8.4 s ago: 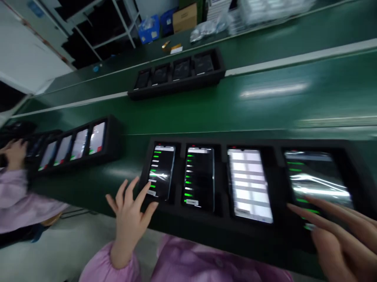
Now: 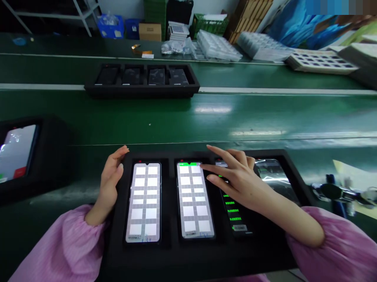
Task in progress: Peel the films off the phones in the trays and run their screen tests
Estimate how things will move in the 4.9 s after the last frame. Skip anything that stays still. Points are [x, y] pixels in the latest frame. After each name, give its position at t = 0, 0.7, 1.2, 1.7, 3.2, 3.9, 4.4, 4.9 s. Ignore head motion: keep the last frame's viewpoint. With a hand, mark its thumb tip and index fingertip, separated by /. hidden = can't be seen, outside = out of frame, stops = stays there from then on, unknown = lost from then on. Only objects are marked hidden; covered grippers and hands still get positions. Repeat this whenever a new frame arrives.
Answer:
right hand: [208, 175]/[199, 167] [210, 184]/[202, 176] [230, 276]/[215, 238] [224, 188]/[213, 167] [227, 267]/[215, 236] [194, 260]/[188, 235] [189, 239]/[183, 221] [184, 178]/[179, 170]

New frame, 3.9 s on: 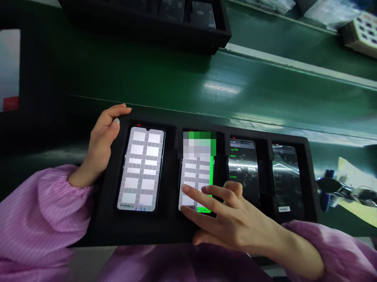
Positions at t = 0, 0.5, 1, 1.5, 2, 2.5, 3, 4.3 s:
right hand: [193, 233]/[186, 208] [190, 214]/[182, 195] [193, 150]/[185, 142] [206, 148]/[196, 140] [209, 231]/[197, 202] [198, 219]/[189, 193] [224, 215]/[211, 193] [204, 180]/[193, 164]

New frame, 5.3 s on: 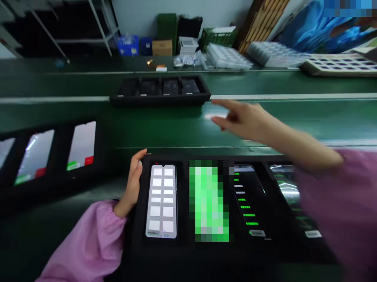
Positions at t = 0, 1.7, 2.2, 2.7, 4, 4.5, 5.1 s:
right hand: [214, 115]/[213, 105] [178, 258]/[176, 227] [176, 277]/[172, 241] outside/[156, 243] [160, 178]/[157, 172] [166, 233]/[163, 213] [156, 253]/[153, 228]

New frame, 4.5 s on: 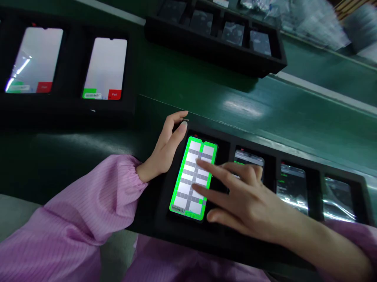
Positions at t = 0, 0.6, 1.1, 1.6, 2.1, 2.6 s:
right hand: [206, 211]/[194, 186] [186, 224]/[179, 197] [228, 238]/[209, 206] [211, 212]/[199, 187] [206, 195]/[195, 176] [217, 186]/[205, 170]

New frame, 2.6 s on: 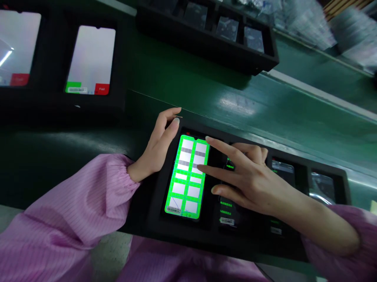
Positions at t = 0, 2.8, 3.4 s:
left hand: [175, 119]/[180, 110] [208, 246]/[201, 203] [226, 193]/[220, 171]
right hand: [210, 184]/[198, 168] [351, 271]/outside [286, 206]/[291, 188]

